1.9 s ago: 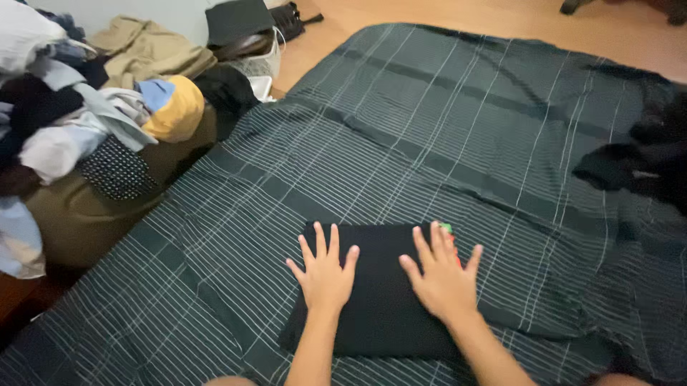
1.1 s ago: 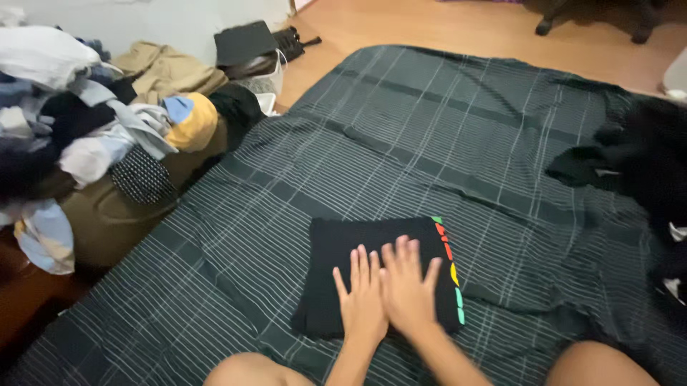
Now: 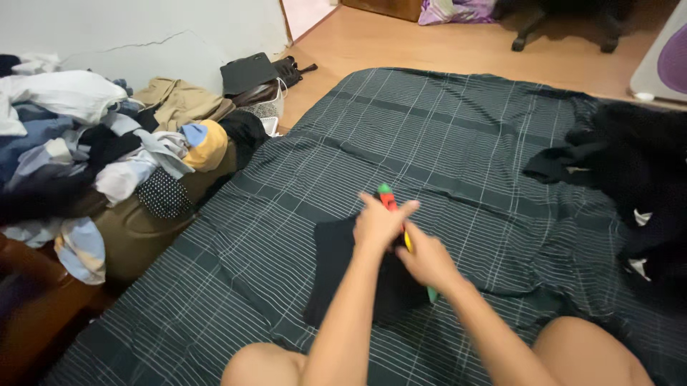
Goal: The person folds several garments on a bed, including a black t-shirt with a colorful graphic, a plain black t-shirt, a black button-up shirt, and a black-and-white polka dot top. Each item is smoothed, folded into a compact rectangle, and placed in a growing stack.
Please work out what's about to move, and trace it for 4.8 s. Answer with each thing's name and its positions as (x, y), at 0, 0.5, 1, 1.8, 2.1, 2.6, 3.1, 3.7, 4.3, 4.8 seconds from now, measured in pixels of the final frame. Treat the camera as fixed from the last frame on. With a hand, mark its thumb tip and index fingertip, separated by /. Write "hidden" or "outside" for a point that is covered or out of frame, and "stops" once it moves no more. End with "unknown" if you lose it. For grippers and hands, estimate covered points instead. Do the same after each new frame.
black t-shirt with colorful lettering: (365, 263) (390, 182) (398, 249) (396, 247) (394, 252) (357, 264) outside outside outside outside
left hand: (415, 205)/(357, 195) (343, 219)/(330, 215) (356, 294)/(342, 277) (359, 247)/(340, 238) (351, 249)/(340, 252) (308, 258)/(308, 257) outside outside outside outside
right hand: (398, 251)/(401, 222) (401, 239)/(382, 223) (413, 299)/(407, 291) (413, 251)/(430, 228) (423, 253)/(440, 255) (392, 241)/(392, 230) (76, 336)/(65, 311) outside outside outside

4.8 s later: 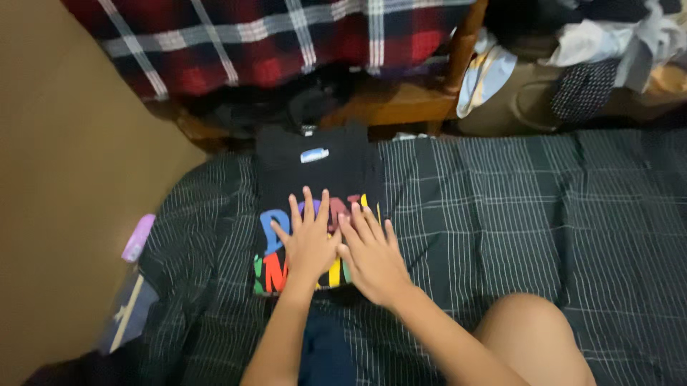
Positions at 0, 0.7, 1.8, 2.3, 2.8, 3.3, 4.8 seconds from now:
left hand: (346, 228)/(325, 193) (350, 222)/(323, 188) outside outside outside outside outside
right hand: (344, 250)/(345, 216) (399, 262)/(409, 219) unknown

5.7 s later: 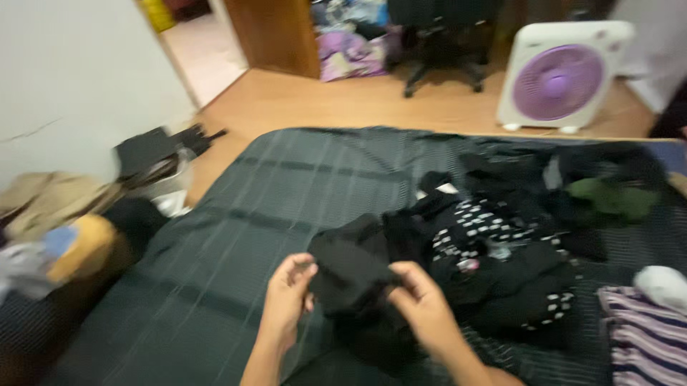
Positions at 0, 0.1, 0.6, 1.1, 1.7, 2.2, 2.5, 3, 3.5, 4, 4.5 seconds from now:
plain black t-shirt: (352, 273) (354, 300) (353, 336) (321, 325) (308, 332) (321, 340) (307, 368) (307, 378) (343, 360) outside (327, 380)
black shirt with white patches: (413, 231) (413, 231) (420, 256) (492, 236) (437, 278) stops
black-and-white polka dot top: (496, 252) (496, 252) (508, 259) (553, 218) (498, 269) stops
left hand: (316, 266)/(317, 261) (270, 273)/(273, 268) (375, 366)/(364, 331) (291, 364)/(292, 342) (328, 319)/(327, 323) (275, 379)/(273, 360) (243, 367)/(267, 358) (244, 372)/(265, 361) (276, 376)/(292, 377) (221, 362)/(245, 358) (258, 361)/(282, 358)
right hand: (389, 295)/(384, 273) (394, 285)/(386, 274) (427, 307)/(425, 285) (556, 261)/(550, 245) (388, 328)/(389, 319) (332, 328)/(314, 328) (290, 353)/(304, 334) (322, 363)/(314, 359) (348, 321)/(337, 309) (347, 339)/(338, 329) (304, 361)/(301, 352)

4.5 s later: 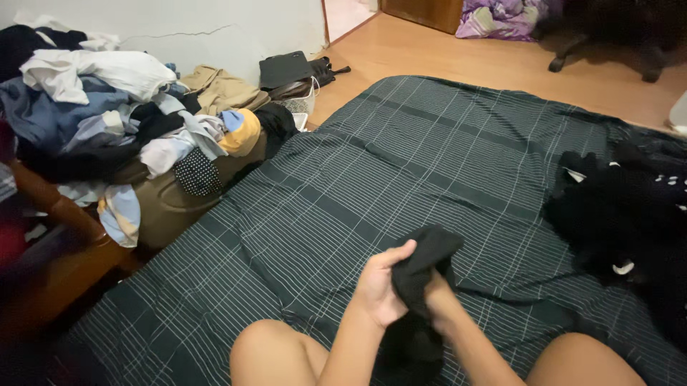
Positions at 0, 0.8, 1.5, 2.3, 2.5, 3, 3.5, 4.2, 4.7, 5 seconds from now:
plain black t-shirt: (419, 295) (411, 275) (390, 267) (414, 294) (412, 286) (475, 261) (454, 254) (415, 258) (385, 273) (404, 266)
left hand: (408, 241)/(426, 247) (415, 255)/(387, 225) (352, 238)/(377, 231) (390, 226)/(422, 233) (385, 229)/(390, 239) (459, 275)/(435, 249) (361, 243)/(359, 241) (386, 218)/(396, 219) (363, 216)/(375, 219) (387, 210)/(400, 214)
right hand: (412, 269)/(406, 264) (443, 225)/(430, 209) (430, 259)/(437, 233) (419, 270)/(417, 244) (445, 230)/(443, 239) (489, 184)/(480, 187) (562, 161)/(550, 170) (434, 271)/(428, 246) (455, 220)/(435, 228) (411, 220)/(383, 231)

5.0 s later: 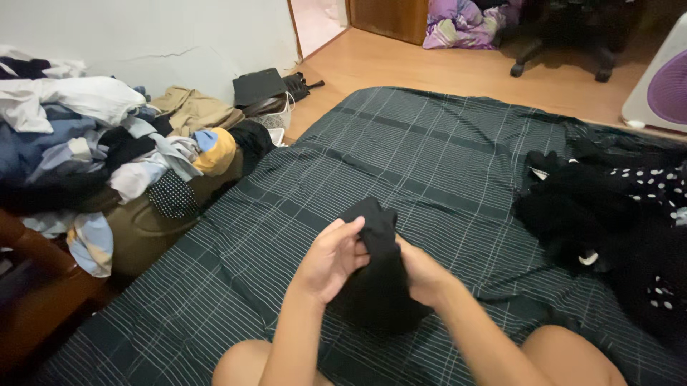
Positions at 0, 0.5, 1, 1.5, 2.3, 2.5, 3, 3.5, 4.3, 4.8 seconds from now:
plain black t-shirt: (380, 273) (422, 233) (370, 228) (349, 248) (356, 206) (372, 227) (379, 232) (392, 221) (386, 148) (402, 232)
left hand: (358, 220)/(372, 223) (353, 272)/(333, 263) (284, 191)/(284, 180) (322, 203)/(341, 179) (263, 169)/(267, 153) (295, 179)/(297, 173) (322, 192)/(321, 186) (301, 189)/(307, 181) (305, 208)/(297, 168) (314, 205)/(326, 187)
right hand: (384, 228)/(359, 241) (505, 136)/(506, 130) (485, 162)/(485, 157) (354, 263)/(354, 239) (439, 171)/(439, 155) (448, 171)/(443, 157) (464, 163)/(462, 151) (480, 162)/(477, 150) (483, 179)/(473, 165) (453, 206)/(457, 204)

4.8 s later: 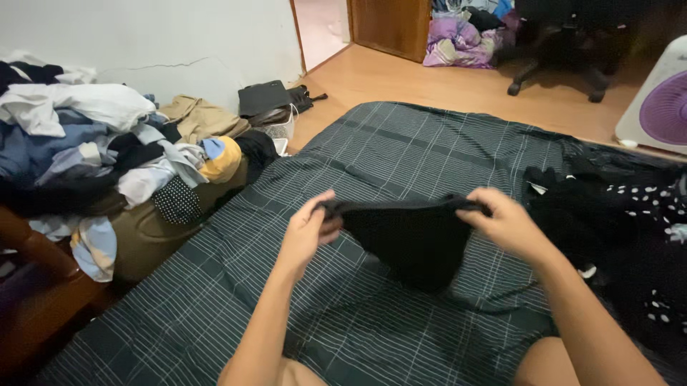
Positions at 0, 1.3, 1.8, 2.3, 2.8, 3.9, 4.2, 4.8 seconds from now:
plain black t-shirt: (408, 238) (406, 272) (407, 273) (414, 260) (411, 271) (394, 232) (397, 228) (395, 174)
left hand: (322, 210)/(333, 193) (340, 303)/(319, 308) (339, 303)/(313, 277) (328, 294)/(301, 271) (317, 304)/(311, 301) (253, 190)/(245, 164) (250, 185)/(246, 179) (267, 127)/(267, 130)
right hand: (458, 214)/(462, 211) (473, 310)/(485, 319) (481, 295)/(489, 293) (484, 294)/(482, 300) (493, 301)/(489, 303) (549, 151)/(522, 143) (544, 150)/(543, 127) (524, 111)/(513, 113)

